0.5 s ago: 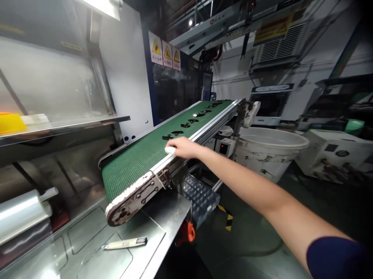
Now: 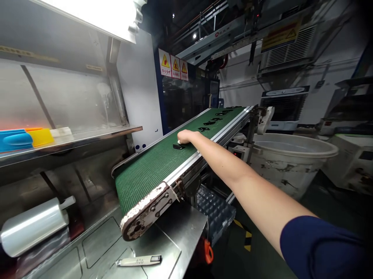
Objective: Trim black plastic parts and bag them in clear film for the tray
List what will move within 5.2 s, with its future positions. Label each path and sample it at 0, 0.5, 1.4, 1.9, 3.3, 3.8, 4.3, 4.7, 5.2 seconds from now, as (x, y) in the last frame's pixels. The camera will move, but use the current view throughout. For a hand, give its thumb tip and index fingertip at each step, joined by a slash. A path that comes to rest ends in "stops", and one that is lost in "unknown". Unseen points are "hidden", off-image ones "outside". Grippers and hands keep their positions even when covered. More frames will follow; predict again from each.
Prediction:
cream utility knife: (140, 260) (140, 260) (140, 260) (140, 260) (140, 260) (140, 260) (127, 270) hidden hidden
right hand: (174, 142)/(177, 139) outside unknown

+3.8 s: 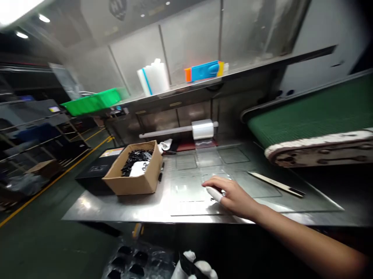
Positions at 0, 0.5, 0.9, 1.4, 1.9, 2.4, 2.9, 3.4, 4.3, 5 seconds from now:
black plastic part: hidden hidden (257, 260) (262, 270) (260, 269) (261, 269) (260, 265) (272, 271) outside (268, 273)
cream utility knife: (277, 184) (262, 182) (273, 252) (265, 261) (261, 269) (260, 267) (269, 278) (270, 246) (276, 250) (277, 246)
right hand: (210, 187)/(201, 184) (277, 188)/(261, 180) (287, 257)/(269, 254) outside/(266, 265) outside/(278, 274) outside/(267, 264) outside (296, 249)/(266, 235) (288, 236)/(287, 245) (317, 240)/(329, 257)

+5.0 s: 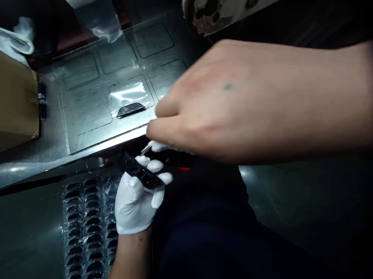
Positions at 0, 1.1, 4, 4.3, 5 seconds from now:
black plastic part: (143, 173) (121, 169) hidden hidden hidden
cream utility knife: (148, 147) (159, 159) hidden hidden (213, 76)
left hand: (135, 175)/(142, 161) (120, 173)/(117, 158) unknown
right hand: (191, 123)/(195, 138) (175, 150)/(173, 154) unknown

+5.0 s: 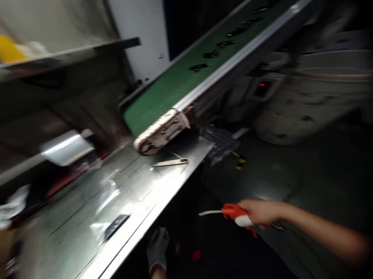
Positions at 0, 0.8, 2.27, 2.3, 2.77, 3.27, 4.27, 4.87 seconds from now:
black plastic part: hidden (142, 278) (110, 215) (110, 215) (111, 212) stops
black plastic part: (116, 226) (116, 226) (116, 226) (116, 226) (116, 226) (116, 226) (116, 226) (109, 266)
cream utility knife: (171, 163) (171, 163) (171, 163) (171, 163) (171, 163) (172, 164) (154, 183) (152, 172)

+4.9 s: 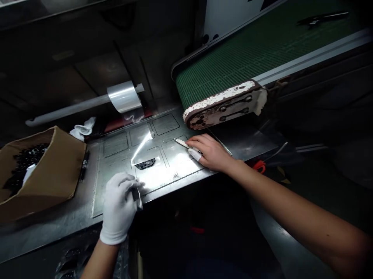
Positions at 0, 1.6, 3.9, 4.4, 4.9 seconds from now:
black plastic part: (139, 198) outside hidden hidden hidden
black plastic part: hidden hidden outside (307, 15) (161, 188)
left hand: (136, 186)/(142, 186) outside unknown
right hand: (201, 152)/(189, 143) (185, 211)/(186, 208) (308, 67)/(291, 71) (300, 28)/(308, 19) (197, 197)/(186, 198)

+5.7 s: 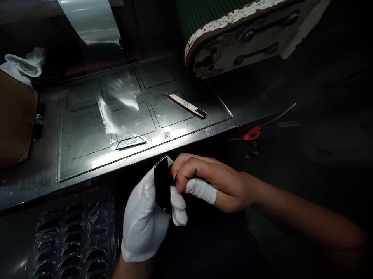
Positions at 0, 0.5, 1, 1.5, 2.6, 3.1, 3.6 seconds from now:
black plastic part: (163, 184) (166, 185) (168, 196) (156, 205) hidden hidden (158, 208)
left hand: (147, 178)/(173, 167) (147, 180)/(169, 166) (132, 187)/(160, 169) (150, 204)/(157, 179) unknown
right hand: (189, 189)/(181, 194) (186, 185)/(179, 176) (182, 192)/(174, 187) (178, 190)/(163, 163) unknown

